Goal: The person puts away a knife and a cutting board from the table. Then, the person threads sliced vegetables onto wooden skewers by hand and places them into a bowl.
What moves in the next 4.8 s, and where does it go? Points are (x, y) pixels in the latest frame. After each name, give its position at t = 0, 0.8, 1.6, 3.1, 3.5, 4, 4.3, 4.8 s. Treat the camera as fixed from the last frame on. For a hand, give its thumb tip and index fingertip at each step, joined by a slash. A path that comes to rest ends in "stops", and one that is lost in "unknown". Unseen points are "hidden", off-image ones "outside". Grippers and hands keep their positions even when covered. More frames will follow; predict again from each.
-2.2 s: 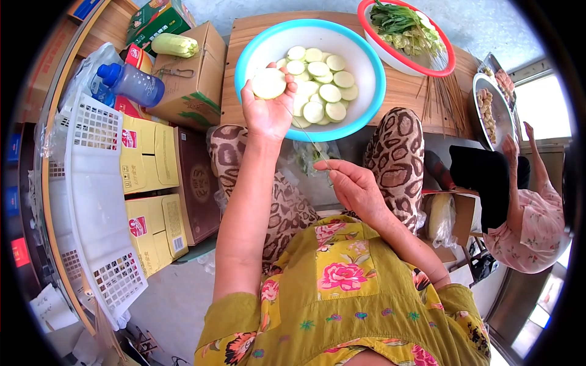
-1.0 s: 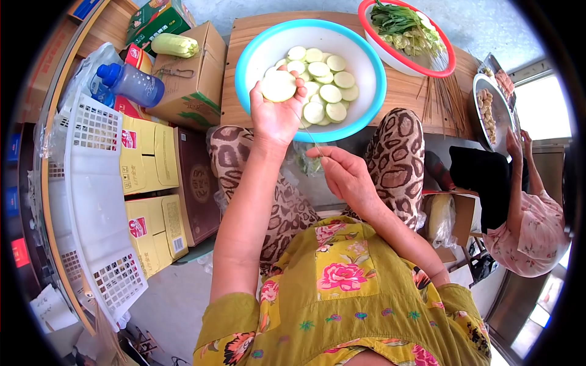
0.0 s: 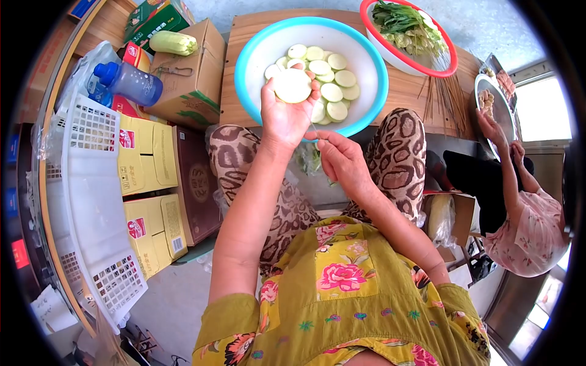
thin wooden skewer: (317, 135) (336, 122) (336, 128) (330, 140) (330, 143) (329, 140) (328, 139) (328, 135)
round zucchini slice: (292, 86) (317, 83) (315, 86) (298, 90) (294, 90) (295, 90) (296, 90) (303, 94)
left hand: (272, 75)/(300, 66) (278, 71)/(311, 64) (290, 74)/(319, 63) (282, 77)/(309, 66) (277, 78)/(302, 67) unknown
right hand: (321, 144)/(308, 139) (344, 136)/(333, 134) (344, 138)/(330, 137) (341, 156)/(328, 156) (342, 160)/(329, 159) (339, 155)/(326, 154) (336, 152)/(324, 151) (333, 147)/(321, 146)

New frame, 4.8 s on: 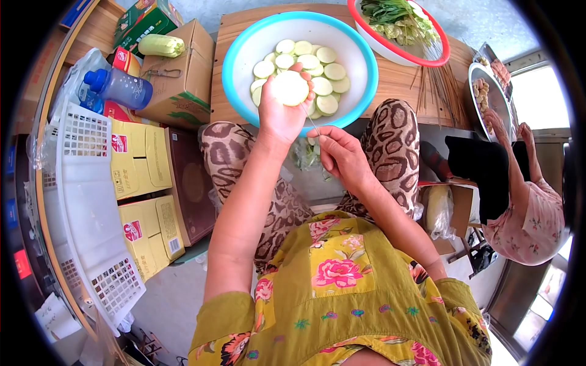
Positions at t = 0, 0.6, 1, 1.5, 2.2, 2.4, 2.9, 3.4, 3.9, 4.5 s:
thin wooden skewer: (316, 129) (336, 120) (387, 112) (390, 113) (342, 135) (337, 135) (330, 135) (329, 140) stops
round zucchini slice: (289, 89) (317, 81) (379, 77) (383, 78) (324, 106) (319, 105) (312, 108) (309, 110) stops
round zucchini slice: (321, 86) (321, 86) (321, 86) (324, 86) (285, 57) (277, 58) (273, 60) stops
left hand: (273, 75)/(300, 65) (269, 71)/(302, 66) (329, 84)/(322, 72) (328, 95)/(322, 77) (267, 55)/(290, 46) (260, 57)/(286, 45) (254, 58)/(285, 45) (253, 59)/(284, 45) (258, 60)/(288, 47) (254, 62)/(283, 49)
right hand: (322, 140)/(309, 140) (341, 124)/(328, 124) (391, 123)/(379, 119) (393, 123)/(381, 119) (355, 154)/(342, 153) (349, 153)/(335, 154) (342, 154)/(330, 154) stops

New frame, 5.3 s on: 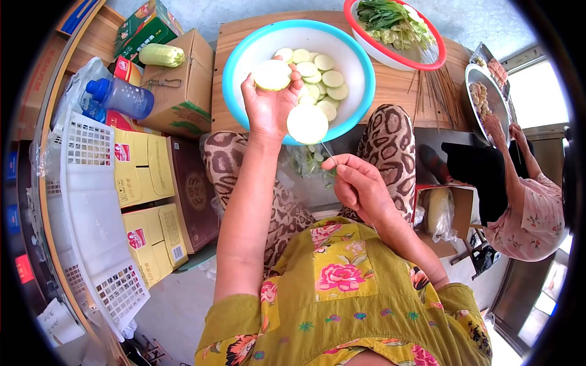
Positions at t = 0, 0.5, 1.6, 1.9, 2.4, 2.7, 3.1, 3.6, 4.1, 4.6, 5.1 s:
thin wooden skewer: (327, 151) (326, 149) (321, 140) (319, 138) (318, 136) (319, 136) (323, 138) (323, 136) (331, 131) (320, 143) (320, 144)
round zucchini slice: (308, 124) (305, 123) (301, 110) (299, 108) (299, 109) (299, 109) (306, 113) (308, 115) (324, 109) (308, 125) (307, 126)
round zucchini slice: (272, 75) (272, 75) (281, 78) (281, 78) (280, 79) (279, 79) (287, 82) (290, 83) (310, 76) (282, 81) (280, 83)
left hand: (255, 72)/(283, 58) (256, 72)/(283, 59) (265, 74)/(293, 63) (266, 74)/(294, 62) (263, 75)/(291, 61) (262, 76)/(288, 62) (268, 77)/(295, 67) (270, 77)/(299, 67) (272, 73)/(304, 63) (258, 72)/(292, 62) (259, 76)/(289, 64)
right hand: (340, 166)/(327, 168) (338, 164)/(325, 166) (331, 153)/(318, 154) (329, 150)/(316, 151) (330, 159)/(320, 159) (331, 158)/(321, 158) (329, 146)/(317, 147) (327, 142)/(316, 144) (340, 139)/(328, 141) (328, 151)/(319, 153) (327, 151)/(318, 152)

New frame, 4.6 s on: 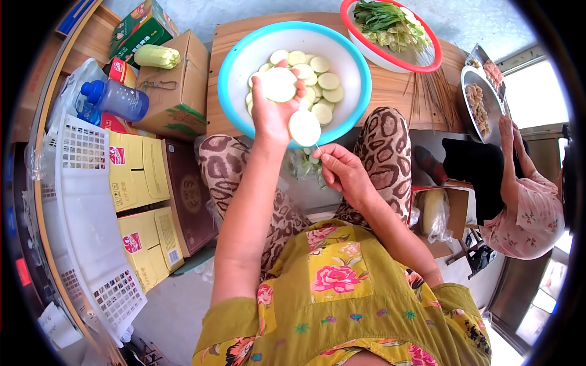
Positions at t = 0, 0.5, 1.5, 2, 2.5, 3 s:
thin wooden skewer: (317, 146) (317, 147) (313, 142) (320, 132) (339, 122) (438, 67)
round zucchini slice: (305, 128) (303, 129) (300, 123) (307, 112) (322, 100) (424, 37)
round zucchini slice: (278, 84) (277, 86) (276, 86) (288, 82) (304, 72) (411, 10)
left hand: (255, 75)/(289, 64) (255, 78)/(286, 67) (256, 79)/(285, 68) (294, 82)/(303, 76) (274, 75)/(295, 70) (285, 85)/(299, 85)
right hand: (324, 155)/(316, 156) (323, 155)/(315, 156) (319, 150)/(315, 148) (324, 142)/(321, 138) (352, 144)/(346, 143) (445, 78)/(436, 79)

